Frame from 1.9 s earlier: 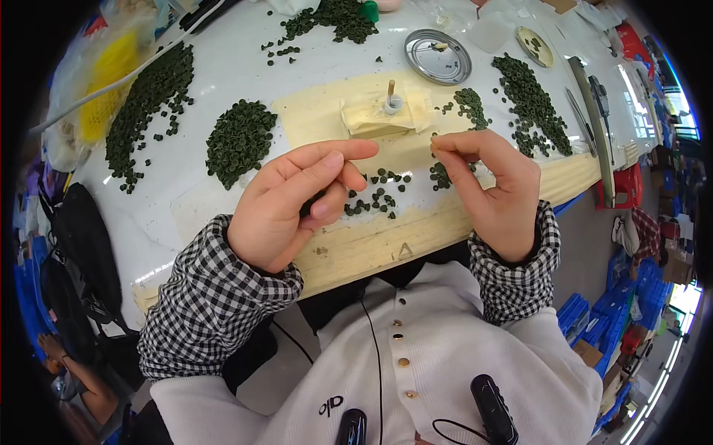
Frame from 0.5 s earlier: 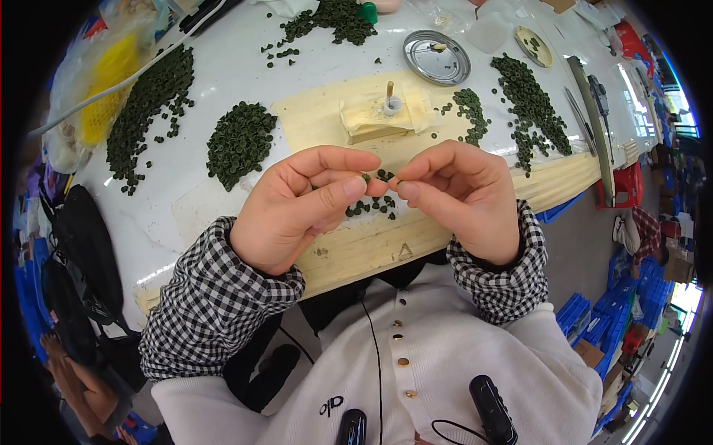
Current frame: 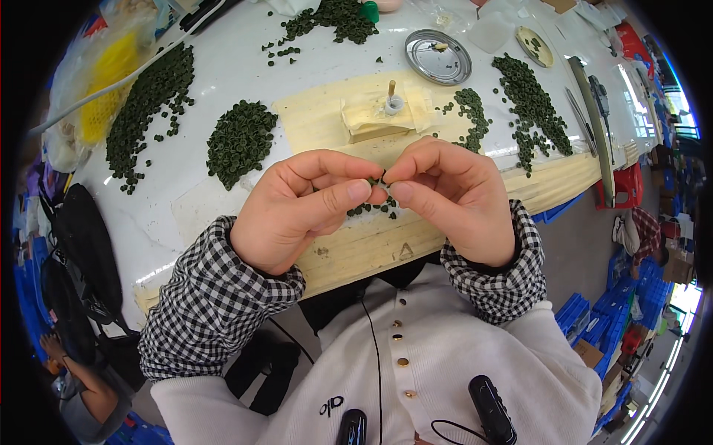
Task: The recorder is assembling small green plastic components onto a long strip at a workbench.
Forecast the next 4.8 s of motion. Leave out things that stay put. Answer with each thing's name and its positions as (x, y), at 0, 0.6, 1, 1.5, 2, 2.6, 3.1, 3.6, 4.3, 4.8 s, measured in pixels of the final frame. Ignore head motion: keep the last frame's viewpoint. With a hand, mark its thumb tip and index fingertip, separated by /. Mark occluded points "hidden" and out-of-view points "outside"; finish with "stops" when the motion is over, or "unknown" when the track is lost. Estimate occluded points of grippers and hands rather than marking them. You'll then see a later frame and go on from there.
small green plastic cone: (372, 181) (376, 185) (376, 189) (380, 197) (378, 188) stops
left hand: (353, 187)/(372, 173) (358, 194)/(370, 172) (361, 198)/(367, 183) (364, 203)/(373, 189) (360, 197)/(370, 182) (364, 193)/(368, 184) (363, 196)/(365, 192) (364, 198)/(365, 196) (363, 201)/(368, 199) (368, 195)/(372, 197)
right hand: (403, 191)/(391, 177) (400, 194)/(386, 178) (398, 195)/(384, 180) (397, 202)/(395, 185) (400, 193)/(392, 179) (400, 192)/(396, 169) (395, 193)/(398, 172) (397, 190)/(400, 169) (396, 191)/(404, 170) (397, 187)/(406, 172)

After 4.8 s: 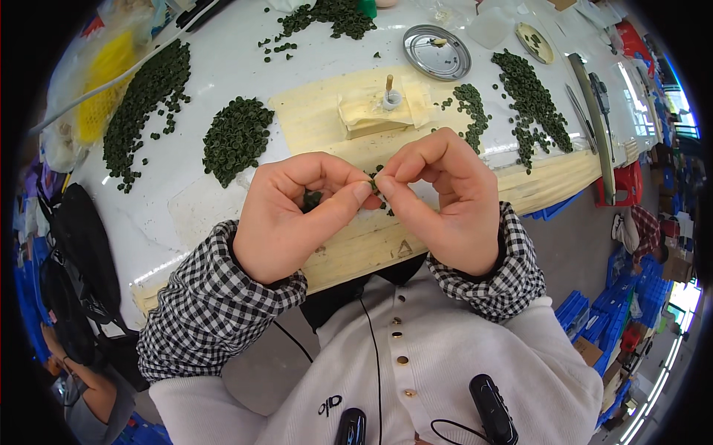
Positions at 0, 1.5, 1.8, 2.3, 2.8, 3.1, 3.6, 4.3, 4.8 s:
left hand: (361, 193)/(366, 195) (331, 154)/(374, 158) (336, 157)/(359, 170) (339, 164)/(366, 149) (339, 165)/(364, 147) (336, 171)/(359, 155) (378, 181)/(400, 166) (346, 164)/(368, 145) (351, 169)/(371, 149)
right hand: (390, 185)/(400, 170) (440, 149)/(448, 147) (452, 142)/(460, 140) (470, 127)/(471, 113) (459, 131)/(456, 118) (461, 140)/(458, 130) (453, 150)/(449, 136) (408, 175)/(397, 150) (408, 178)/(397, 156)

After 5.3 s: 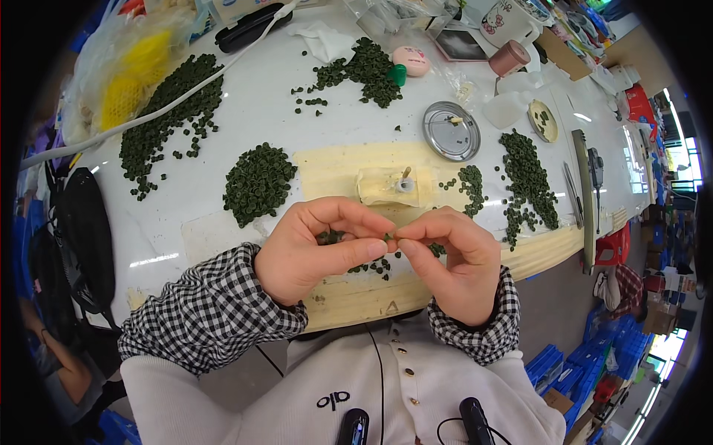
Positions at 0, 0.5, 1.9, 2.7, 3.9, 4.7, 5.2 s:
left hand: (375, 247)/(382, 232) (375, 256)/(377, 238) (375, 252)/(376, 231) (377, 253)/(367, 242) (370, 238)/(374, 225) (376, 246)/(384, 253) (375, 247)/(379, 246)
right hand: (407, 245)/(406, 235) (405, 246)/(407, 234) (402, 249)/(398, 233) (399, 248)/(396, 232) (396, 248)/(393, 228) (391, 262)/(401, 245) (401, 250)/(398, 234)

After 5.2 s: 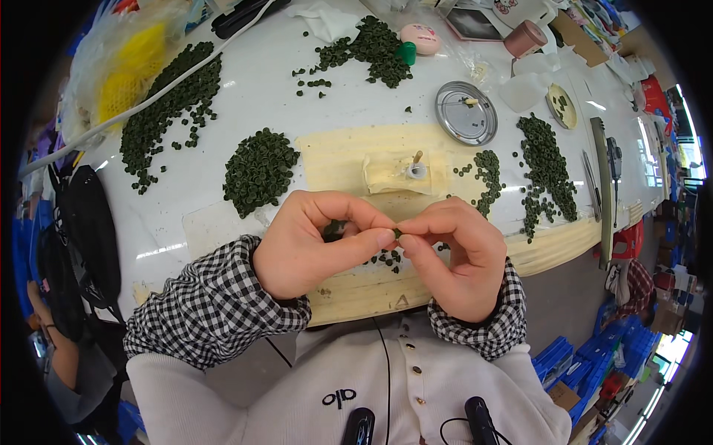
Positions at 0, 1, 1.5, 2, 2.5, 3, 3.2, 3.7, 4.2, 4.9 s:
small green plastic cone: hidden hidden hidden hidden hidden hidden (384, 227) (390, 234) stops
handful of green plastic pieces: (333, 230) (332, 236) (323, 226) (339, 254) (342, 260) hidden hidden hidden (340, 234) (331, 233)
left hand: (382, 239)/(387, 237) (379, 246)/(382, 241) (371, 240)/(370, 235) (358, 228)/(388, 203) (362, 216)/(395, 233) (364, 221)/(391, 222) (366, 219)/(395, 218) (374, 235)/(390, 225) (381, 242)/(391, 226) (383, 250)/(384, 231)
right hand: (411, 242)/(407, 225) (407, 242)/(404, 229) (475, 221)/(479, 213) (443, 224)/(454, 219) (461, 220)/(463, 212) (430, 237)/(430, 224) (428, 247)/(421, 232) (425, 248)/(421, 233) (418, 248)/(414, 233) (415, 246)/(412, 233)

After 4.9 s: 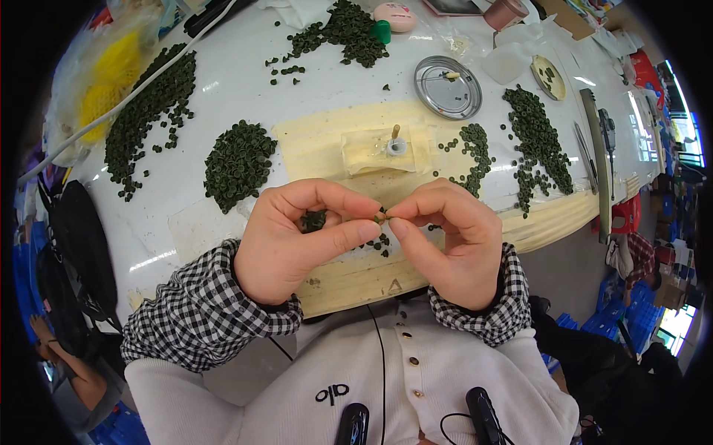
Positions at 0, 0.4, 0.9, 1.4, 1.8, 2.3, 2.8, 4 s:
left hand: (368, 234)/(368, 214) (363, 238)/(362, 221) (364, 232)/(369, 217) (356, 217)/(360, 202) (365, 232)/(374, 222) (370, 232)/(377, 231) (364, 234)/(367, 232) (362, 214)/(360, 220)
right hand: (402, 227)/(398, 213) (398, 228)/(397, 215) (398, 228)/(395, 212) (395, 227)/(382, 203) (395, 236)/(394, 220) (393, 238)/(400, 222) (398, 229)/(392, 214) (447, 207)/(452, 201)

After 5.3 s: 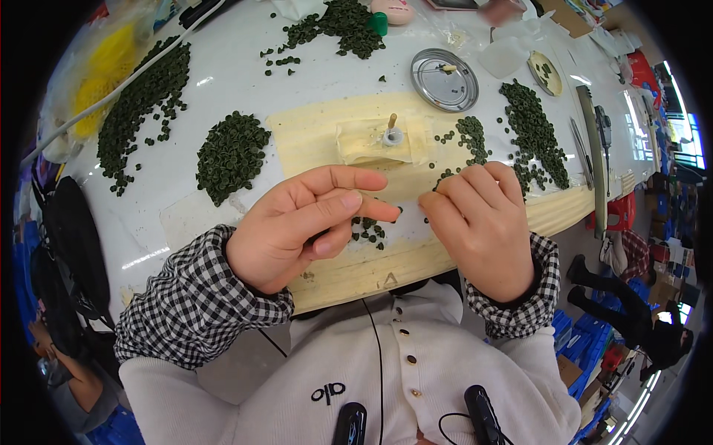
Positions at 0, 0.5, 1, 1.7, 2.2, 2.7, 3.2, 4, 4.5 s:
small green plastic cone: hidden hidden hidden (372, 217) (371, 219) (370, 216) (383, 241) (382, 223) (380, 219)
handful of green plastic pieces: (315, 237) hidden hidden (322, 212) (317, 210) (312, 208) (327, 223) (318, 221) (317, 221)
left hand: (350, 189)/(384, 191) (351, 198)/(380, 201) (354, 203)/(373, 203) (360, 226)/(370, 206) (363, 234)/(362, 211) (361, 234)/(360, 211) (369, 247)/(374, 235) (365, 232)/(368, 226) (362, 230)/(367, 223)
right hand: (443, 214)/(440, 203) (430, 208)/(432, 204) (420, 208)/(419, 205) (396, 221)/(405, 213) (390, 224)/(399, 212) (392, 231)/(391, 211) (391, 241)/(391, 225) (397, 226)/(390, 209) (393, 223)/(388, 208)

